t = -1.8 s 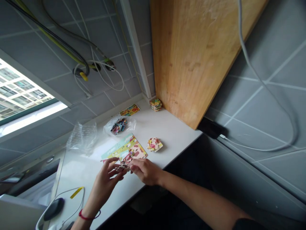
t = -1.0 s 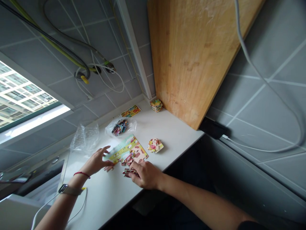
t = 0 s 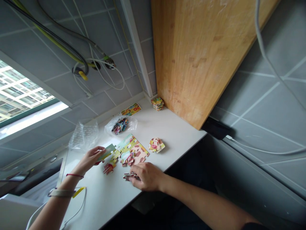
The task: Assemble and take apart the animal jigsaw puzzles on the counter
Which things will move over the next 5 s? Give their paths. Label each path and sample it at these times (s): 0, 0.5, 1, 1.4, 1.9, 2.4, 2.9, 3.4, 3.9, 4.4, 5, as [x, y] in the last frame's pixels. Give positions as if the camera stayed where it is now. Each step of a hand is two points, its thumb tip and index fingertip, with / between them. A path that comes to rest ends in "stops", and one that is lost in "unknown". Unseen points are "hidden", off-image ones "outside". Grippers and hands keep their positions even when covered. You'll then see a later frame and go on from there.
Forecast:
stack of jigsaw pieces: [131, 176] [131, 168] [136, 171] [137, 168] [135, 163] [132, 167] [133, 170] [133, 174] stops
green jigsaw corner section: [107, 153] [104, 165] [125, 178] [125, 176] [119, 191] [125, 167] hidden hidden hidden hidden hidden
pink and yellow jigsaw pieces: [109, 169] [109, 169] [109, 169] [109, 169] [109, 169] [109, 169] [109, 169] [107, 167] [103, 169] [110, 161] [111, 158]
left hand: [108, 148]/[106, 151] [102, 163]/[102, 164] [126, 174]/[125, 174] [123, 173]/[121, 169] [119, 178]/[118, 174] [126, 169]/[124, 164] [130, 171]/[126, 166] [114, 166]/[110, 153] [107, 172]/[105, 165] [116, 158]/[116, 155] [114, 162]/[112, 156]
right hand: [130, 181]/[131, 176] [131, 170]/[127, 162] [130, 166]/[126, 161] [131, 165]/[129, 159] [133, 162]/[130, 156] [133, 161]/[127, 159] [129, 172]/[126, 163] [130, 175]/[126, 168] stops

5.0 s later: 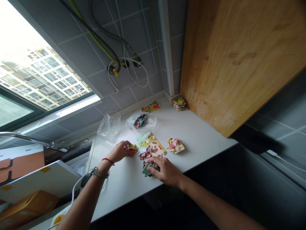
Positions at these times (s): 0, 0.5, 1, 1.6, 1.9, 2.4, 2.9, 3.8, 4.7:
pink and yellow jigsaw pieces: [131, 149] [138, 153] [144, 150] [144, 152] [139, 151] [141, 146] [134, 141] hidden [115, 165]
left hand: [133, 154]/[131, 148] [140, 157]/[138, 154] [144, 157]/[146, 144] [143, 159]/[145, 148] [142, 155]/[139, 149] [142, 148]/[141, 141] [137, 144]/[133, 141] unknown

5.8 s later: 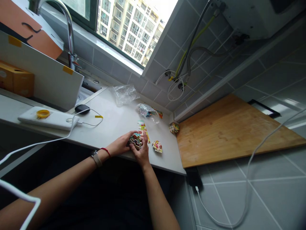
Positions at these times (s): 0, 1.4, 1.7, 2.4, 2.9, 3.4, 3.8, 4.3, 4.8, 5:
stack of jigsaw pieces: [136, 141] [130, 144] [126, 148] [126, 148] [126, 147] [124, 150] [124, 150] [126, 148] stops
teal and pink jigsaw pieces: [136, 135] [136, 135] [136, 135] [136, 135] [138, 136] [136, 137] [137, 137] [135, 131] [132, 132] [130, 131]
right hand: [131, 145]/[141, 132] [131, 145]/[128, 139] [126, 149]/[124, 143] [125, 150]/[125, 142] [125, 151]/[125, 142] [122, 153]/[122, 144] [122, 154]/[122, 144] [123, 153]/[123, 144] stops

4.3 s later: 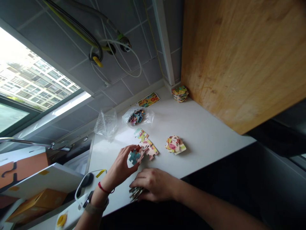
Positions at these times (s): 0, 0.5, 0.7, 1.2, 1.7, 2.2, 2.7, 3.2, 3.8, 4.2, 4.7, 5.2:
teal and pink jigsaw pieces: [135, 157] [133, 160] [131, 161] [126, 160] [134, 154] [133, 154] [125, 154] [136, 162] [134, 161] [126, 158] [125, 157] [129, 159]
left hand: [138, 162]/[139, 148] [138, 165]/[138, 149] [137, 166]/[135, 148] [128, 163]/[131, 152] [136, 158]/[138, 143] [134, 159]/[135, 144] [133, 156]/[130, 153] [139, 167]/[138, 159] [136, 165]/[134, 146] [131, 157]/[130, 152] [125, 153]/[128, 151] [130, 163]/[133, 161]

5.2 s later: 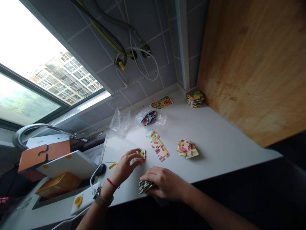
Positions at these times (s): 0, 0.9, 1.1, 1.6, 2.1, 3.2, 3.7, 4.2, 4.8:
stack of jigsaw pieces: [145, 186] [147, 185] [146, 183] [153, 160] [149, 164] [147, 169] [145, 171] [145, 172] [144, 174]
teal and pink jigsaw pieces: [141, 155] [138, 156] [132, 157] [133, 163] hidden hidden hidden hidden hidden
left hand: [141, 160]/[143, 158] [141, 162]/[138, 150] [139, 161]/[134, 157] [131, 162]/[137, 158] [152, 169]/[144, 157] [139, 175]/[132, 158] [136, 174]/[135, 162] [134, 172]/[137, 165] [134, 173]/[138, 167]
right hand: [146, 195]/[139, 181] [147, 196]/[139, 181] [146, 193]/[140, 177] [151, 162]/[152, 146] [149, 170]/[148, 150] [148, 174]/[148, 155] [148, 177]/[145, 159] [148, 177]/[145, 161] [145, 180]/[144, 168]

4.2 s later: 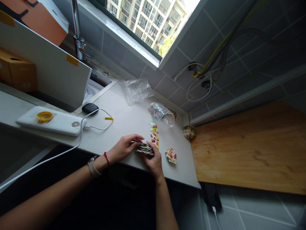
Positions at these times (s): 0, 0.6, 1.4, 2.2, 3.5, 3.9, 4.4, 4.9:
stack of jigsaw pieces: [145, 149] [144, 150] [159, 172] [162, 152] [159, 137] [154, 129] [166, 130] [168, 131]
pink and yellow jigsaw edge section: [154, 135] [154, 135] [154, 135] [155, 133] [155, 126] hidden hidden hidden
left hand: [140, 143]/[144, 140] [138, 143]/[143, 142] [155, 148]/[158, 140] [152, 137]/[160, 133] [159, 127]/[159, 128] [156, 116]/[157, 116] [152, 137]/[157, 124] [152, 135]/[160, 124]
right hand: [141, 153]/[146, 142] [140, 155]/[144, 146] [153, 177]/[158, 166] [159, 155]/[163, 149] [155, 138]/[159, 134] [149, 130]/[153, 123] [165, 129]/[169, 126] [167, 129]/[169, 127]

